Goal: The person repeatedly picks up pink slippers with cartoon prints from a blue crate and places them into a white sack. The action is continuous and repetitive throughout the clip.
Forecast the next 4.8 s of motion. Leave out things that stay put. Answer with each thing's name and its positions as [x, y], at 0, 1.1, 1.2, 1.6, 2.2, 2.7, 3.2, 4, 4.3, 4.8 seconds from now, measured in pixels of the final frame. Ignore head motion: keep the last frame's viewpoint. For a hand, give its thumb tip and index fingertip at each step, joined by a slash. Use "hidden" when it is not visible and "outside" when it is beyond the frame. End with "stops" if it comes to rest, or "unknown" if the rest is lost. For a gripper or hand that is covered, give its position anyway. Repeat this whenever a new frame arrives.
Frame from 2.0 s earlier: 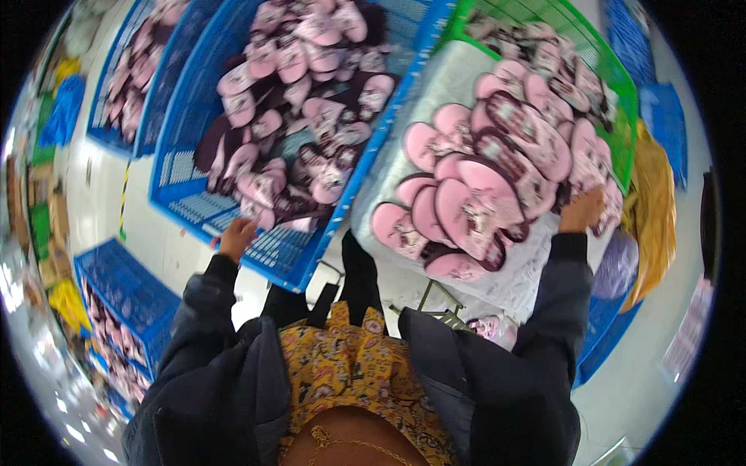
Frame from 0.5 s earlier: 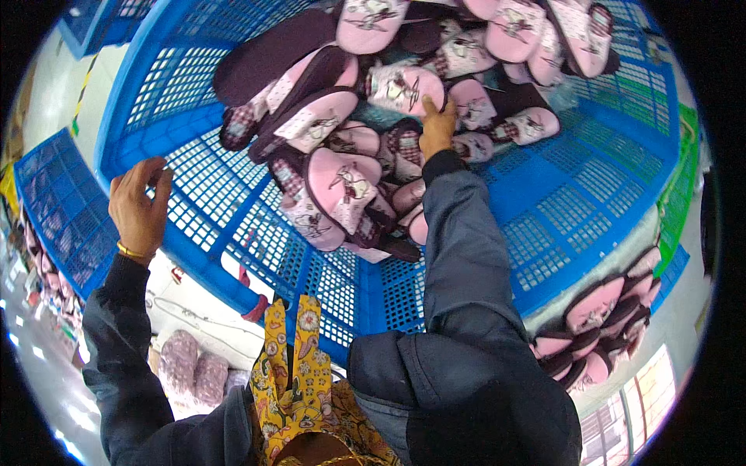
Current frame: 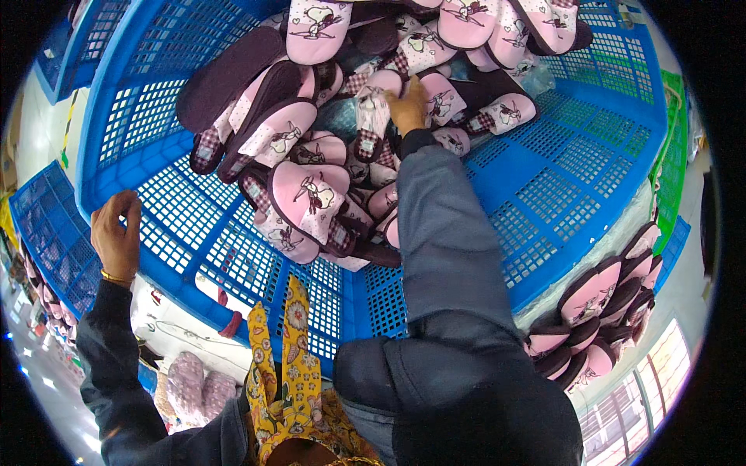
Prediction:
pink cartoon slipper: [375, 111] [350, 104] [350, 104] [350, 104] [350, 104] [349, 105] [491, 214] hidden [625, 358] [604, 326]
pink cartoon slipper: hidden [399, 110] [397, 108] [393, 107] [371, 116] [384, 112] [405, 176] [588, 434] [609, 340] [585, 322]
left hand: [133, 205]/[131, 197] [123, 208]/[121, 203] [125, 205]/[124, 202] [126, 207]/[125, 201] [128, 206]/[126, 202] [129, 206]/[128, 200] [150, 191]/[142, 177] [601, 409]/[592, 374] [487, 343]/[475, 321] [338, 303]/[343, 282]
right hand: [392, 93]/[415, 75] [395, 123]/[397, 125] [386, 125]/[393, 123] [381, 123]/[382, 125] [334, 134]/[353, 122] [359, 124]/[373, 115] [428, 206]/[439, 181] [569, 424]/[586, 417] [598, 355]/[605, 349] [569, 336]/[575, 332]

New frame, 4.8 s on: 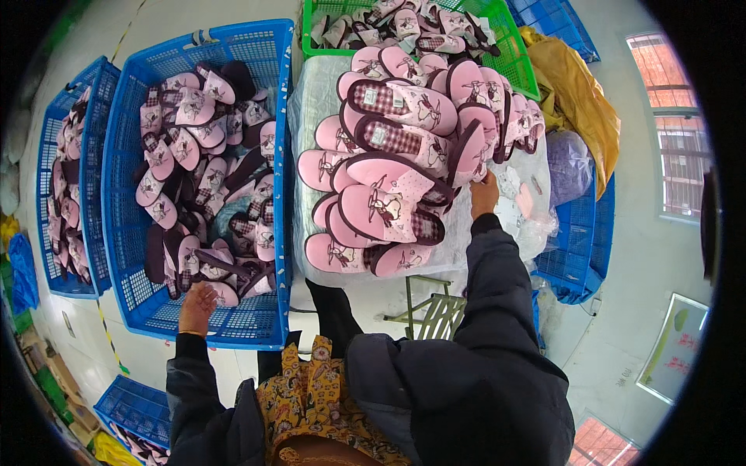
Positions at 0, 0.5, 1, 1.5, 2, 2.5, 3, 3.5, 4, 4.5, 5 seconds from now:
pink cartoon slipper: [480, 130] [479, 147] stops
pink cartoon slipper: [211, 267] [211, 267] [211, 267] [227, 260] [227, 256] [261, 242] [250, 245] [184, 281] [167, 285] [168, 277] [220, 307]
pink cartoon slipper: hidden hidden hidden hidden hidden hidden [248, 225] [196, 285] [196, 316] [161, 323] [177, 282]
left hand: [193, 286]/[205, 283] [162, 301]/[165, 302] [162, 312]/[159, 312] [157, 311]/[157, 312] [157, 314]/[156, 315] [156, 318]/[154, 319] [155, 319]/[155, 321] [175, 289]/[185, 286] [181, 295]/[179, 284] [195, 307]/[189, 288] [217, 313]/[199, 295]
right hand: [471, 177]/[478, 167] [399, 215]/[403, 204] [233, 246]/[237, 244] [233, 249]/[234, 244] [235, 246]/[237, 238] [266, 233]/[267, 230] [252, 235]/[252, 231] [211, 280]/[208, 277] [217, 288]/[222, 277] [183, 295]/[179, 291] [204, 303]/[203, 290]

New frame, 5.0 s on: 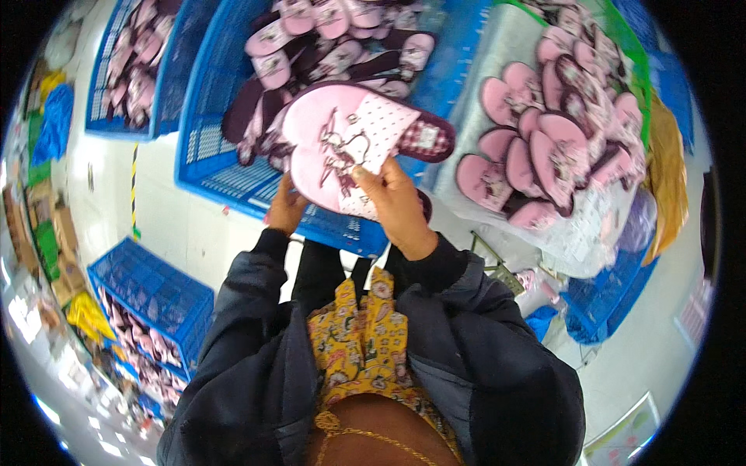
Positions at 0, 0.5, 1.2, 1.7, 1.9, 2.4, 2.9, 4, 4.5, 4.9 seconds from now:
pink cartoon slipper: [344, 186] [616, 245] [567, 215] stops
pink cartoon slipper: [367, 126] [648, 224] [587, 199] stops
pink cartoon slipper: hidden hidden hidden [343, 126] [343, 126] [343, 126] [350, 125] [290, 124] [291, 141] [330, 172]
left hand: [307, 196]/[292, 170] [319, 191]/[310, 166] [327, 201]/[324, 189] [303, 195]/[296, 187] [271, 186]/[264, 179] [217, 171]/[214, 168] [203, 180]/[202, 178] [216, 170]/[213, 170] [267, 178]/[265, 173] [288, 175]/[285, 176]
right hand: [358, 171]/[354, 156] [596, 228]/[586, 222] [577, 207]/[571, 209] [523, 274]/[523, 275] [453, 263]/[452, 270] [357, 136]/[361, 134] [352, 139]/[349, 131] [298, 126]/[306, 127] [296, 144]/[312, 140] [327, 199]/[340, 195]

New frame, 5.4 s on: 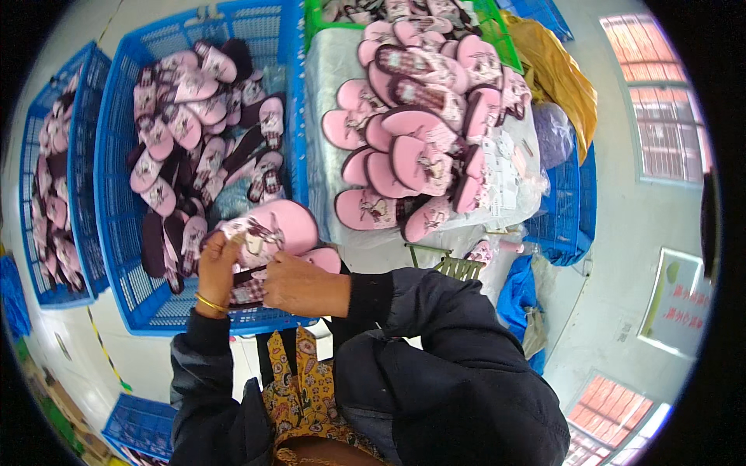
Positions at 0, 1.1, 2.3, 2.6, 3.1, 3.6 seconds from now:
pink cartoon slipper: [291, 271] [466, 139] hidden hidden hidden hidden
pink cartoon slipper: [263, 233] [227, 99] hidden hidden hidden hidden
pink cartoon slipper: hidden hidden [217, 253] [218, 253] [220, 250] [194, 243]
pink cartoon slipper: [194, 242] [194, 242] [194, 242] [194, 242] [194, 239] [180, 277]
left hand: [238, 238]/[243, 242] [340, 109]/[339, 109] [167, 306]/[166, 308] [167, 307]/[166, 310] [166, 307]/[167, 310] [166, 290]/[179, 277]
right hand: [276, 302]/[279, 301] [431, 201]/[434, 182] [218, 264]/[211, 251] [217, 256]/[211, 249] [207, 251]/[208, 249] [208, 264]/[205, 263]

